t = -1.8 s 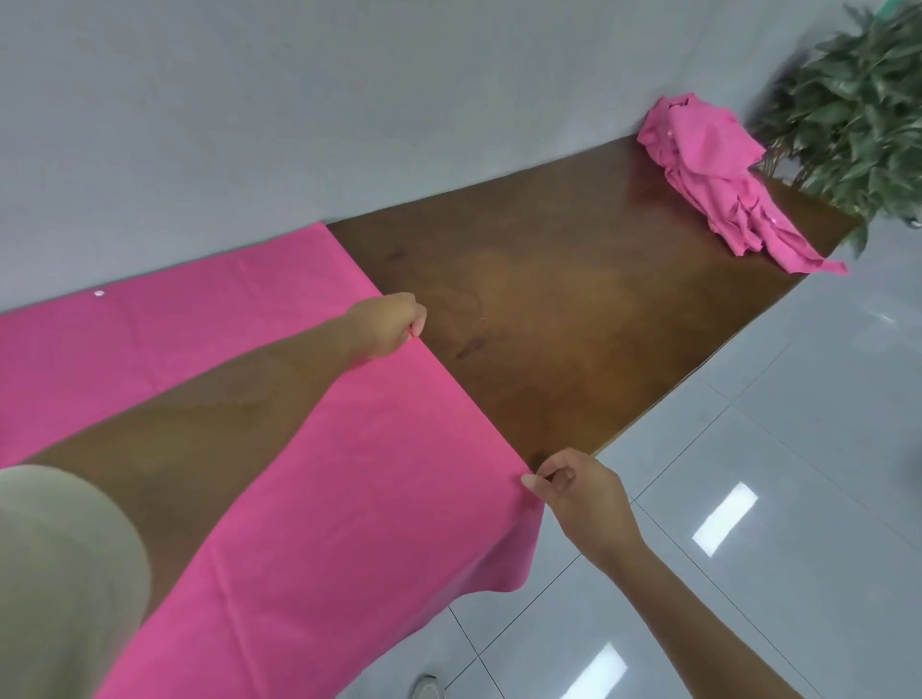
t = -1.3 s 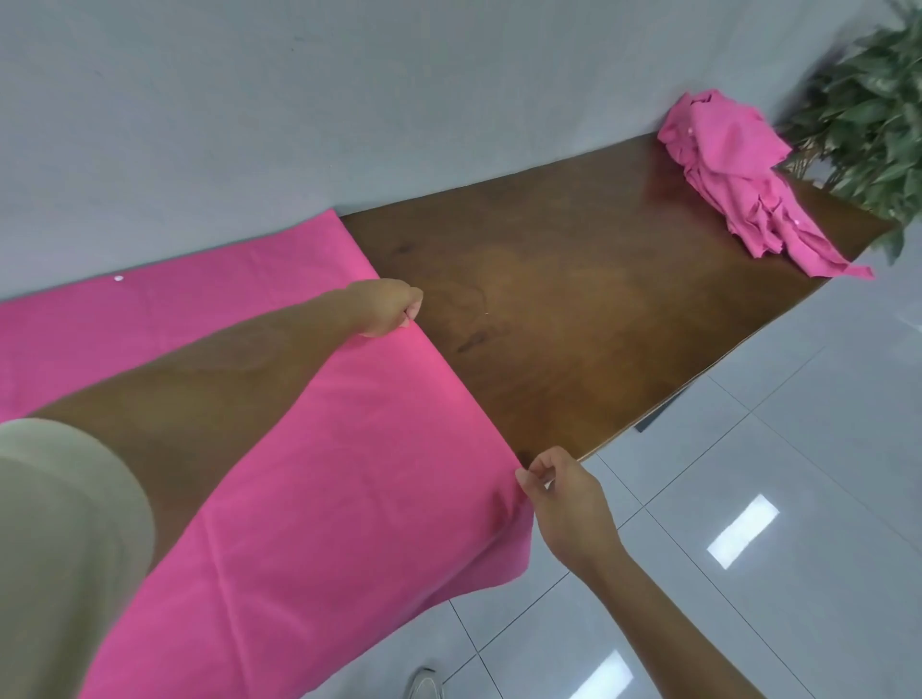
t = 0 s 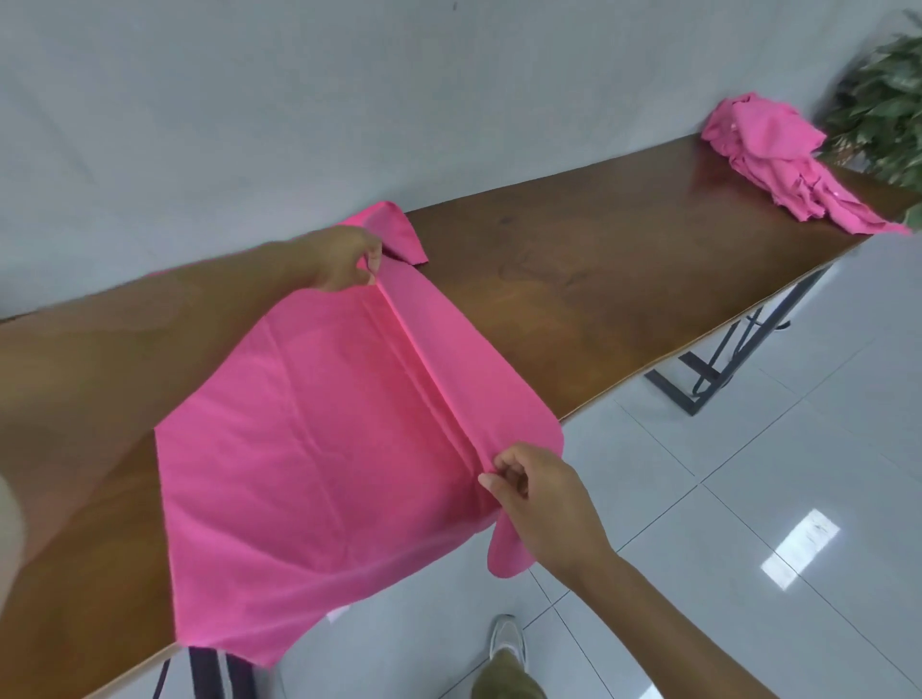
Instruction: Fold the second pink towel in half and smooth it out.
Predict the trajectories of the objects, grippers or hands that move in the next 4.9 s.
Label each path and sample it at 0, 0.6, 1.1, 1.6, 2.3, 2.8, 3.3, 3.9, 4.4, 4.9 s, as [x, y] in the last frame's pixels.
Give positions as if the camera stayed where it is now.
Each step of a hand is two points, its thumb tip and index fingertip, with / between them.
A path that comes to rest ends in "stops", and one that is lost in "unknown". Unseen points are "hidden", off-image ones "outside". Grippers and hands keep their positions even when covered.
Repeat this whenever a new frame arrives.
pink towel: [360, 432] [309, 465] [298, 455] [297, 455] [294, 438] [298, 417] [303, 390] [286, 385] [279, 378] [275, 368]
left hand: [368, 279]/[369, 272] [210, 316]/[203, 301] [107, 395]/[117, 382] [205, 469]/[201, 417] [234, 439]/[232, 413] [287, 350]/[278, 333] [278, 339]/[273, 339] [252, 328]/[239, 334] [176, 277]/[168, 292] [155, 284]/[148, 300]
right hand: [485, 474]/[500, 490] [306, 596]/[317, 606] [199, 668]/[200, 659] [285, 597]/[281, 590] [371, 433]/[362, 426] [345, 357]/[336, 355] [331, 287]/[322, 285] [314, 279]/[277, 279] [311, 268]/[277, 265] [306, 266]/[286, 264]

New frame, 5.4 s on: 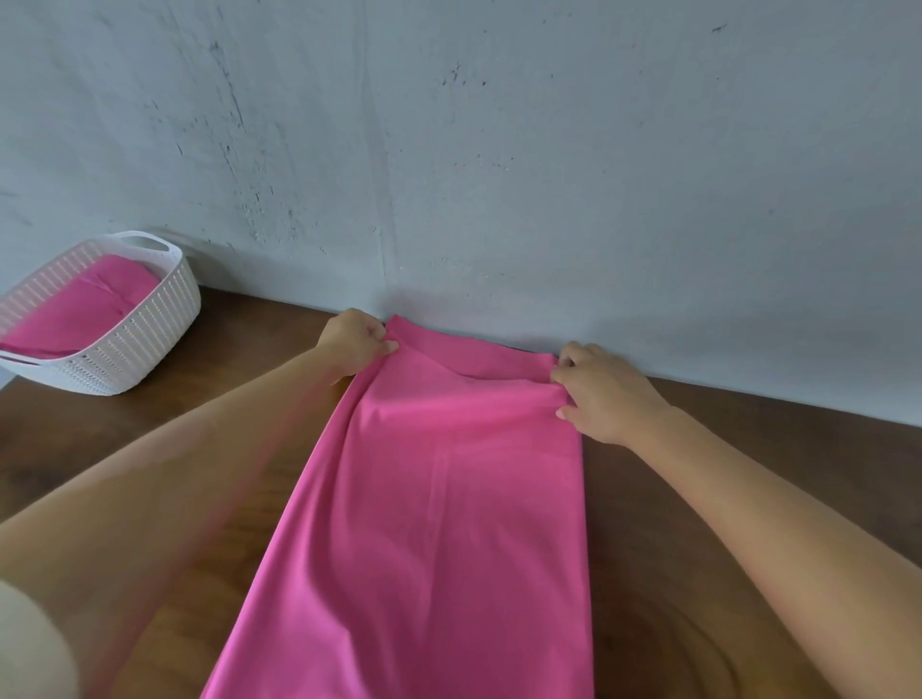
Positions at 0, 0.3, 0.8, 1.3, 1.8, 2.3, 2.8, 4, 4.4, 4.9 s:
pink towel: [439, 526] [442, 517] [432, 537] [420, 600] outside outside outside outside outside outside
left hand: [392, 347]/[369, 348] [391, 329]/[381, 330] [357, 319]/[340, 318] [333, 356]/[301, 359] [246, 450]/[193, 449] outside outside outside outside outside
right hand: [555, 406]/[556, 385] [584, 387]/[591, 387] [620, 386]/[630, 392] [655, 417]/[664, 430] [665, 541]/[698, 573] outside outside outside outside outside

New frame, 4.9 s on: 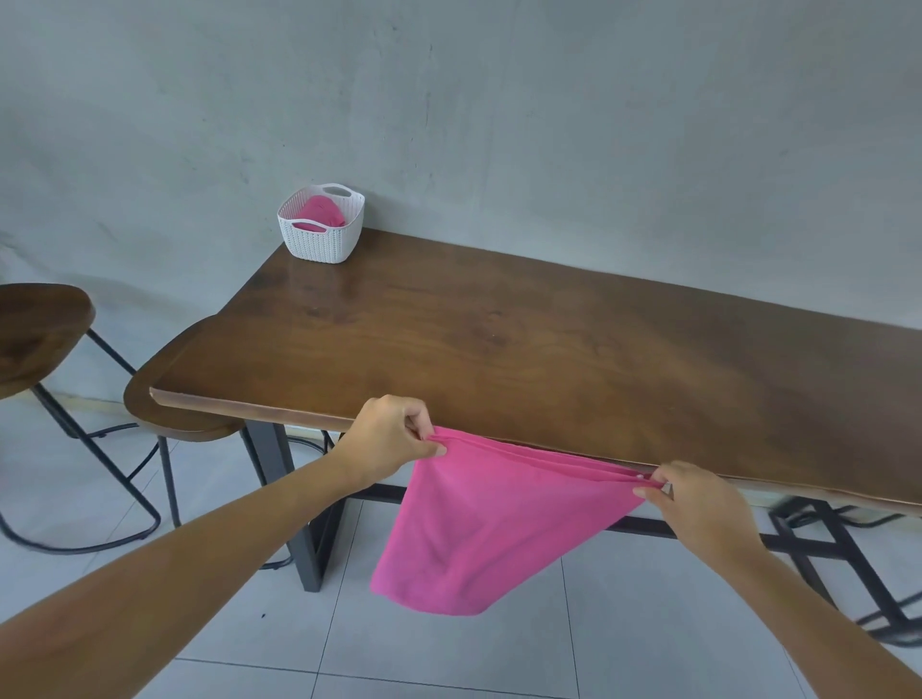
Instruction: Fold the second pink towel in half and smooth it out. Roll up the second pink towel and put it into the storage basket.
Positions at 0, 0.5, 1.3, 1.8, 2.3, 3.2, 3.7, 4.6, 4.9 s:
pink towel: [497, 519] [514, 491] [545, 455] [547, 448] [543, 429] [533, 353] [534, 348] [529, 383] [529, 383]
left hand: [443, 455]/[423, 448] [463, 407]/[443, 407] [478, 365]/[477, 370] [486, 331]/[482, 335] [483, 302]/[481, 304] [483, 248]/[479, 251] [484, 243]/[480, 244] [560, 302]/[557, 287] [560, 302]/[556, 287]
right hand: [640, 484]/[655, 498] [654, 451]/[654, 460] [644, 397]/[643, 402] [634, 354]/[633, 356] [618, 323]/[618, 325] [595, 274]/[600, 276] [591, 266]/[597, 270] [581, 309]/[594, 300] [593, 338]/[611, 329]

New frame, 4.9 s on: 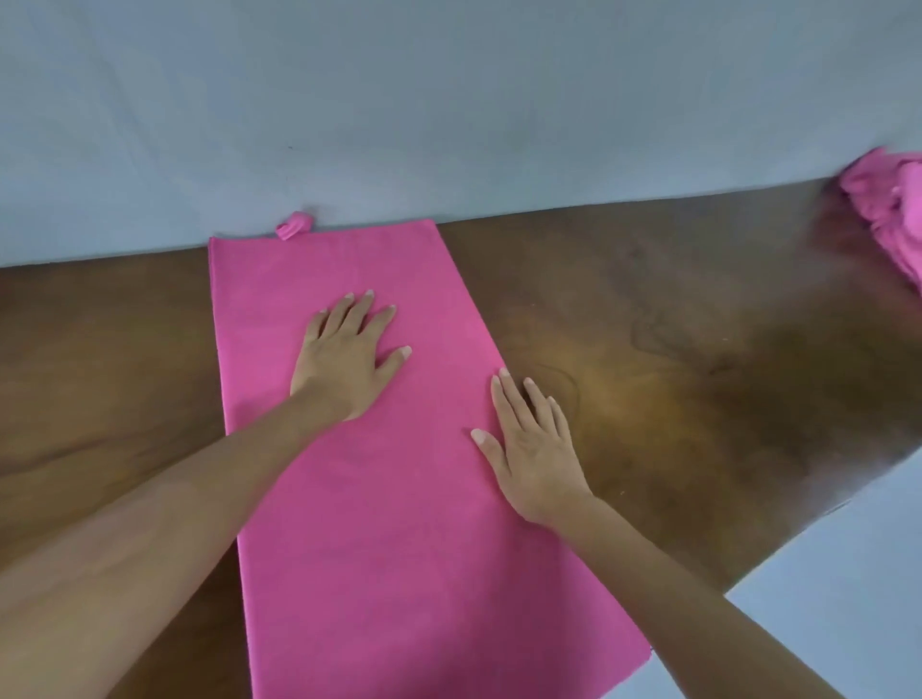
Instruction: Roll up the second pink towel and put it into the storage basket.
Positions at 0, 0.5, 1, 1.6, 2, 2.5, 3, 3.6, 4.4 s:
pink towel: [403, 476] [403, 476] [403, 476] [402, 504] [406, 519] [407, 538] [425, 551] [335, 605] [331, 614]
left hand: [403, 344]/[386, 303] [403, 345]/[387, 306] [408, 349]/[394, 316] [495, 383]/[502, 368] [484, 372]/[465, 350] [443, 363]/[428, 338] [428, 339]/[404, 311] [266, 351]/[239, 328] [262, 517]/[290, 423]
right hand: [482, 428]/[501, 375] [570, 579]/[587, 509] [580, 588]/[600, 521] [591, 607]/[613, 604] [635, 658]/[627, 641] outside outside outside outside

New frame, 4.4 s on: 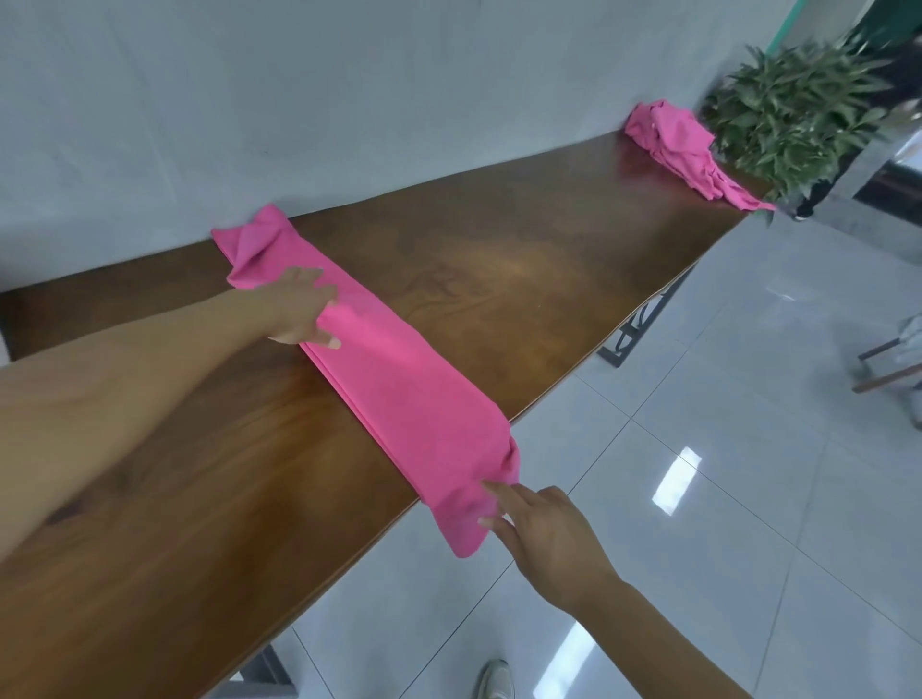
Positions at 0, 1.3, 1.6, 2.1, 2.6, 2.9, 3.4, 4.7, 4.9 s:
pink towel: [396, 382] [415, 407] [417, 399] [407, 380] [407, 380] [377, 380] [362, 376] [333, 334] [335, 334]
left hand: [338, 342]/[332, 298] [463, 399]/[422, 357] [464, 400]/[422, 357] [482, 434]/[444, 388] [434, 378]/[398, 353] [297, 297]/[261, 283] [264, 273]/[262, 262] [254, 235]/[265, 234] [240, 243]/[238, 260]
right hand: [486, 515]/[483, 491] [521, 488]/[528, 496] [520, 500]/[523, 507] [545, 426]/[532, 422] [492, 372]/[484, 366] [445, 329]/[437, 325] [393, 301]/[387, 298] [302, 230]/[303, 233] [306, 227]/[308, 228]

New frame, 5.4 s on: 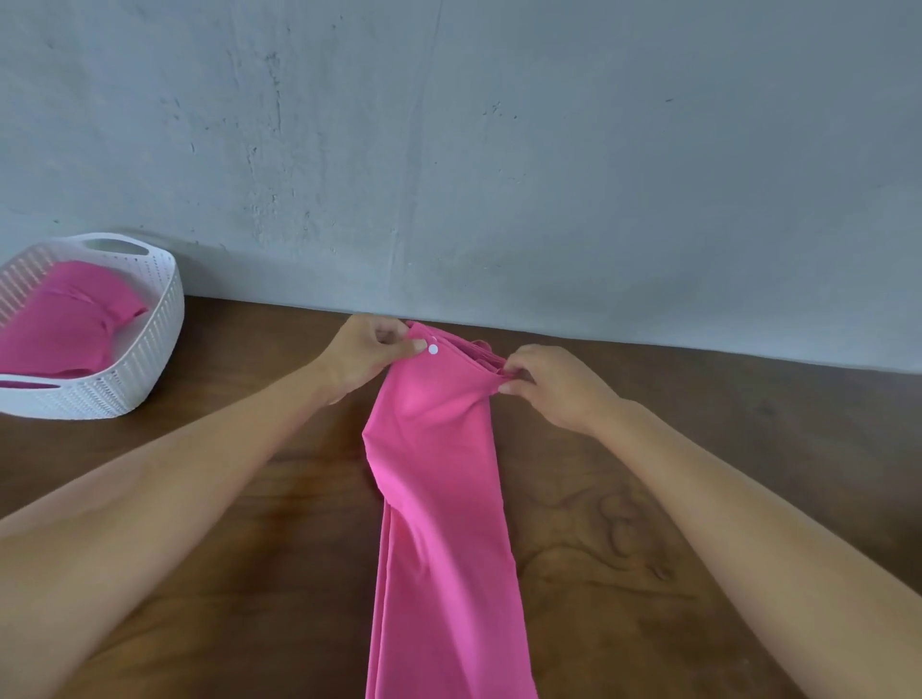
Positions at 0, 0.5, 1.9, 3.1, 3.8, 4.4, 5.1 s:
pink towel: [447, 526] [447, 615] outside outside outside outside outside
left hand: [428, 345]/[420, 354] [396, 437]/[387, 440] outside outside outside outside [460, 532]/[436, 543]
right hand: [498, 384]/[504, 386] [489, 483]/[505, 479] outside outside outside outside [546, 531]/[551, 544]

